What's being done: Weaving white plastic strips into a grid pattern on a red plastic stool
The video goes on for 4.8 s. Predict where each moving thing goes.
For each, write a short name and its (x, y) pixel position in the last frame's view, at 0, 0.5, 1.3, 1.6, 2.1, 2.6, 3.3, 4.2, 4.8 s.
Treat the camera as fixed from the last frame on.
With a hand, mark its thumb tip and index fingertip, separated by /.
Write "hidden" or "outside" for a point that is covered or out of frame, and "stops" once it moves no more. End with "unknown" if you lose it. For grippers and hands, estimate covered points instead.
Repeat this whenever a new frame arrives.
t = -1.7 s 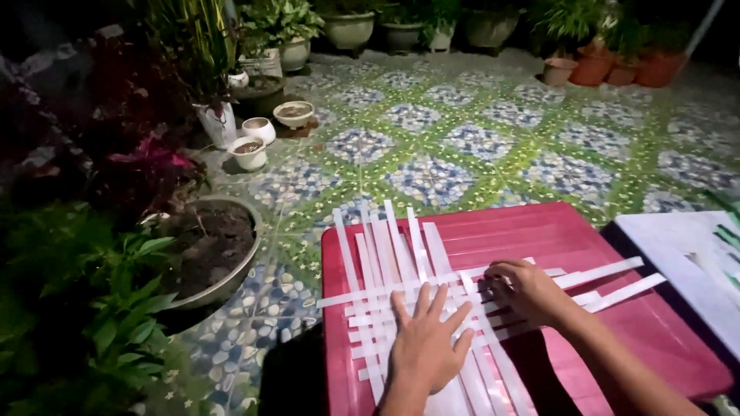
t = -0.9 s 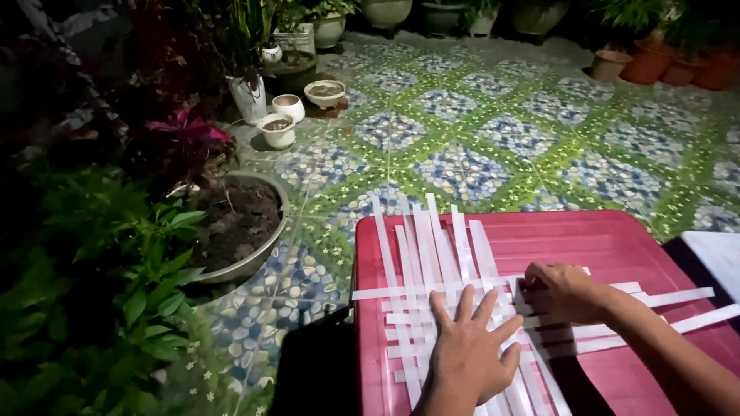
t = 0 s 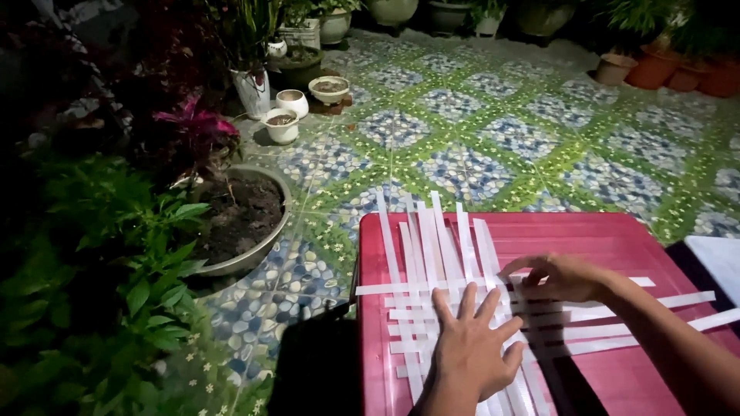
white plastic strip: (535, 344) (550, 350) (606, 354) (596, 355) (605, 353) (566, 351) (524, 345) (527, 349) (560, 334)
left hand: (522, 342)/(519, 326) (521, 343)/(524, 320) (522, 344)/(527, 317) (522, 344)/(526, 317) (521, 343)/(528, 317) (522, 344)/(528, 317) (524, 344)/(520, 326) (525, 344)/(523, 321) (502, 327)/(462, 281)
right hand: (523, 292)/(502, 277) (539, 296)/(526, 294) (582, 304)/(565, 306) (573, 303)/(572, 309) (587, 298)/(588, 302) (563, 276)/(554, 267) (506, 265)/(504, 240) (510, 276)/(506, 261) (510, 264)/(500, 248)

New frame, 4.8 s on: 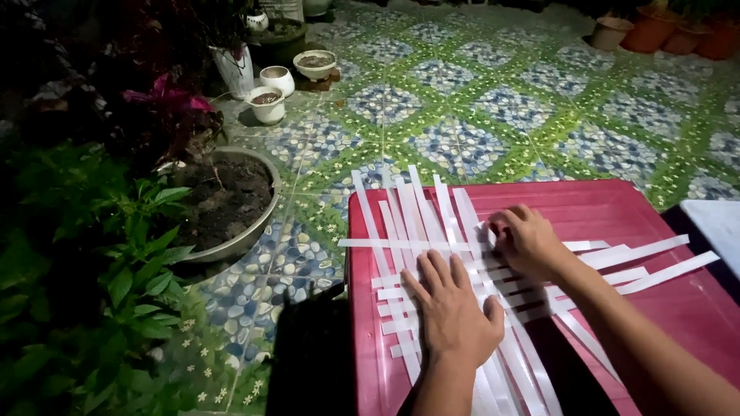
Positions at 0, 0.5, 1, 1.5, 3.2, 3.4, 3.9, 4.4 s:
white plastic strip: (472, 246) (472, 247) (454, 243) (444, 249) (475, 276) (477, 268) (480, 270) (473, 267)
white plastic strip: (552, 303) (567, 332) stops
left hand: (493, 299)/(453, 255) (462, 308)/(449, 275) (477, 310)/(453, 282) (482, 298)/(450, 257) (482, 327)/(460, 282) (492, 322)/(468, 272) (499, 325)/(473, 273) (504, 325)/(474, 271)
right hand: (502, 235)/(492, 220) (415, 262)/(399, 239) (414, 269)/(406, 241) (426, 251)/(423, 237) (564, 286)/(556, 269) (581, 295)/(568, 263) (566, 273)/(561, 266) (568, 263)/(554, 261)

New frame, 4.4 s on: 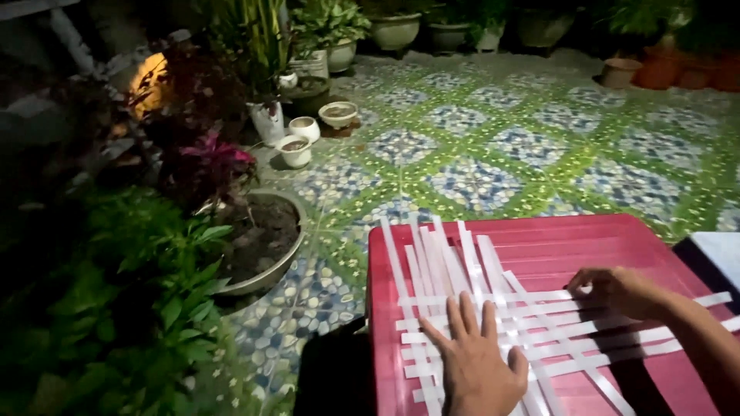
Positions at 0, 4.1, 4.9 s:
white plastic strip: (491, 299) hidden (490, 274)
left hand: (518, 350)/(489, 300) (493, 307)/(473, 303) (497, 308)/(457, 299)
right hand: (585, 295)/(571, 294) (424, 283)/(419, 262) (416, 315)/(410, 304)

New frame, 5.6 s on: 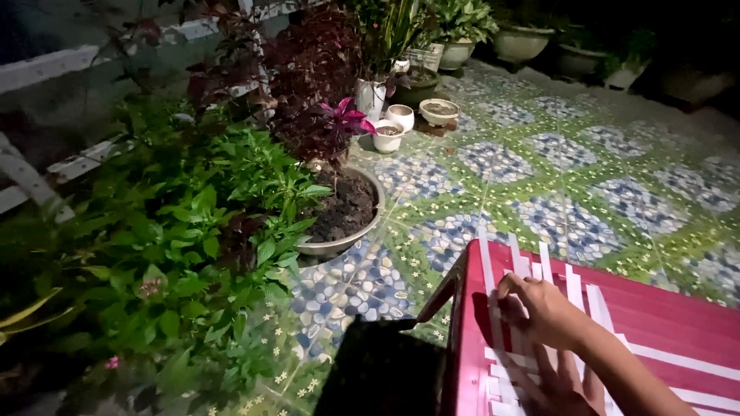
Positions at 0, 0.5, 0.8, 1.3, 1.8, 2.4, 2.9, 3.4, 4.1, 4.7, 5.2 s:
white plastic strip: (634, 349) (634, 347) (640, 352) (617, 322) (588, 313) (585, 314) (613, 346) (616, 364) stops
left hand: (554, 362)/(518, 350) (594, 380)/(566, 356) (591, 367)/(562, 345) (590, 367)/(555, 332) (593, 380)/(567, 335) (603, 406)/(577, 370) (592, 406)/(568, 390) (589, 405)/(562, 351) outside/(595, 356) outside/(586, 353) outside/(581, 356)
right hand: (502, 316)/(497, 301) (522, 318)/(505, 308) (519, 303)/(514, 298) (512, 324)/(507, 323) (517, 333)/(484, 322) (516, 396)/(492, 354) (524, 407)/(506, 366) (564, 359)/(563, 361) outside outside outside

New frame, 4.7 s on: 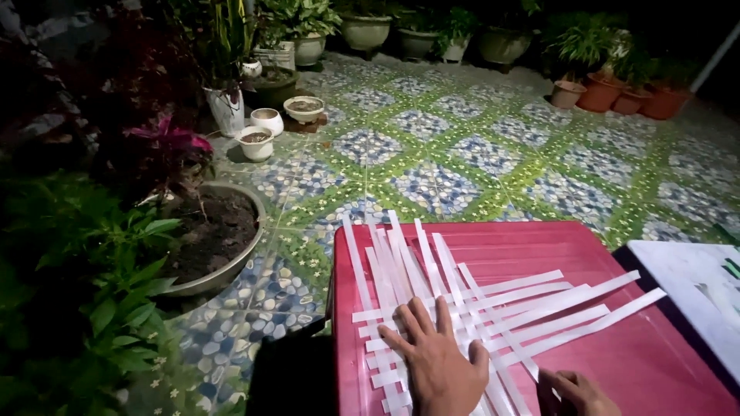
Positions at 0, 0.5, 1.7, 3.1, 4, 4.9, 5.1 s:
white plastic strip: (504, 329) (498, 331) hidden hidden hidden (494, 346) (494, 346)
left hand: (480, 341)/(441, 297) (478, 343)/(440, 300) (475, 356)/(438, 292) (474, 355)/(434, 301) (476, 365)/(442, 313) (480, 339)/(441, 314) (479, 338)/(442, 312)
right hand: (534, 366)/(553, 406) (526, 380)/(525, 365) (446, 314)/(443, 297) (446, 315)/(428, 301) (440, 323)/(439, 317) (503, 355)/(491, 326) (505, 352)/(493, 322)

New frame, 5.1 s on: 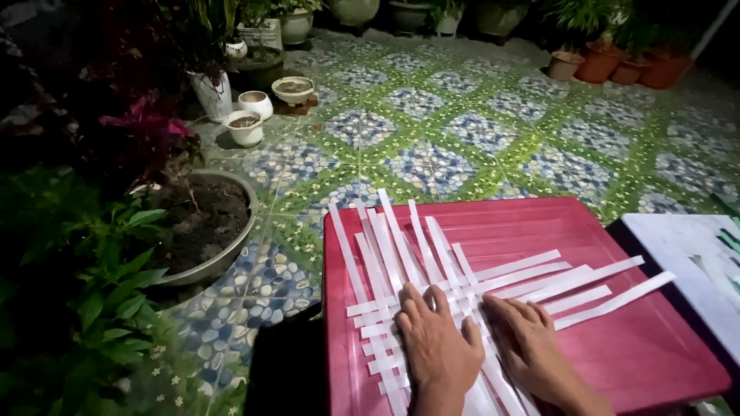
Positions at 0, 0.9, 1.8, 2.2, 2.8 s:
left hand: (471, 317)/(434, 293) (466, 316)/(426, 288) (448, 303)/(416, 271) (466, 328)/(416, 284) (458, 317)/(407, 279)
right hand: (496, 330)/(484, 300) (485, 337)/(478, 299) (481, 307)/(487, 276) (462, 309)/(481, 271) (460, 310)/(470, 272)

